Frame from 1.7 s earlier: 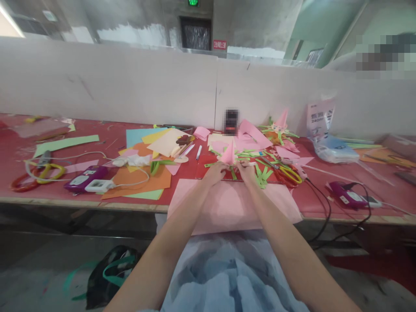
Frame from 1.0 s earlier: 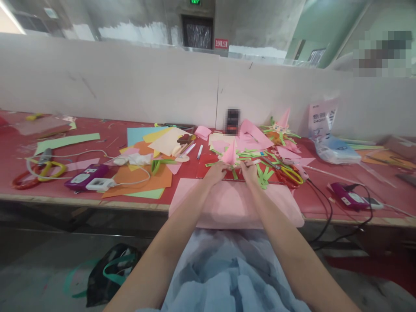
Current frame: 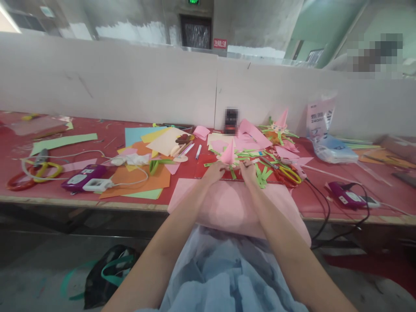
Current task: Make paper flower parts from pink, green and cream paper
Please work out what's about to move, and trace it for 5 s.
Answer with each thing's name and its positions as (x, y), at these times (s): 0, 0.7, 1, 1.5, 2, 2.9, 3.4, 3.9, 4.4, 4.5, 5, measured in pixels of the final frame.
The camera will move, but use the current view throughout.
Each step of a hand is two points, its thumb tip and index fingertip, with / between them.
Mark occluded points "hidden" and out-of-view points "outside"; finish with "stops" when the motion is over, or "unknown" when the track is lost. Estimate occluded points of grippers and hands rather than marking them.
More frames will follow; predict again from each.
left hand: (222, 171)/(230, 172) (214, 165)/(222, 164) (205, 160)/(207, 151) (208, 161)/(212, 156) (209, 160)/(214, 156) (219, 168)/(227, 166) (212, 167)/(218, 160) (209, 165)/(213, 158) stops
right hand: (241, 163)/(243, 168) (241, 165)/(240, 163) (243, 167)/(239, 164) (242, 166)/(239, 165) (243, 168)/(239, 165) (246, 168)/(240, 165) (244, 165)/(240, 160) stops

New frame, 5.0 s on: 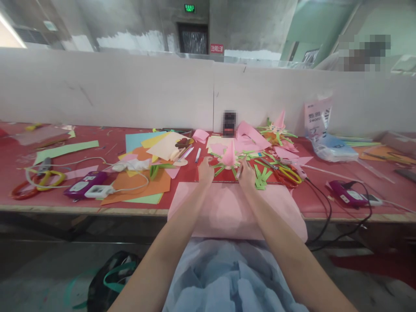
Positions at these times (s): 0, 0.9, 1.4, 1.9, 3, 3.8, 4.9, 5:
left hand: (208, 168)/(213, 159) (218, 170)/(227, 164) (218, 174)/(231, 169) (218, 177)/(231, 175) stops
right hand: (242, 170)/(238, 163) (243, 168)/(237, 163) (242, 165)/(238, 161) (243, 160)/(243, 166) (238, 165)/(241, 171) (242, 163)/(242, 171) (239, 166)/(241, 173) (240, 166)/(242, 173)

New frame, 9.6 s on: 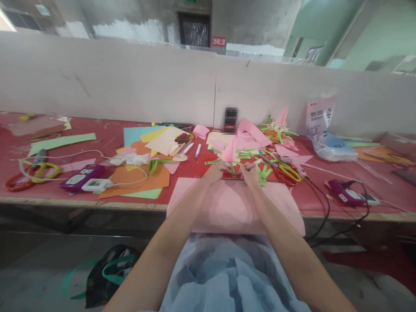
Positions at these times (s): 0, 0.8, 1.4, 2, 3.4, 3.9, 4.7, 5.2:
left hand: (219, 174)/(232, 173) (219, 174)/(232, 174) (219, 174)/(232, 174) (219, 168)/(230, 167) (230, 135)/(231, 136) (223, 150)/(226, 145) (214, 161)/(218, 160) (214, 162)/(219, 161)
right hand: (241, 166)/(244, 172) (241, 167)/(244, 173) (241, 167)/(244, 172) (250, 162)/(250, 168) (251, 159)/(250, 166) (244, 160)/(245, 168) (242, 160)/(242, 168) (239, 162)/(239, 169)

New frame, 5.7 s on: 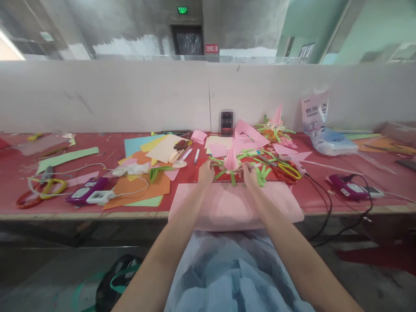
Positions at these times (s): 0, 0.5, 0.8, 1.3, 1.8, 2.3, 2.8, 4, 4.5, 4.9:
left hand: (209, 168)/(215, 163) (220, 170)/(228, 168) (221, 171)/(229, 172) (221, 171)/(229, 171) (222, 171)/(229, 171) (222, 172)/(229, 171) (221, 172)/(229, 171) (226, 172)/(231, 169) (229, 175)/(231, 168) (230, 175)/(231, 168)

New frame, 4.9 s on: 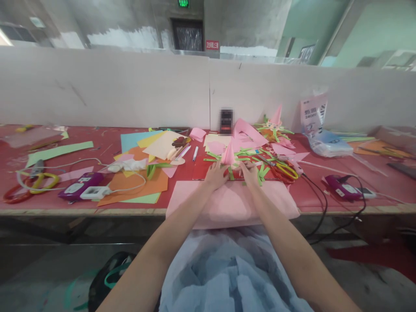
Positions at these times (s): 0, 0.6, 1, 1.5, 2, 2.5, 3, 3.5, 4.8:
left hand: (229, 174)/(229, 167) (228, 175)/(228, 169) (230, 176)/(228, 168) (228, 175)/(228, 169) (211, 163)/(218, 157) (201, 160)/(206, 157) (219, 166)/(225, 160) (220, 175)/(228, 163) (222, 175)/(231, 166)

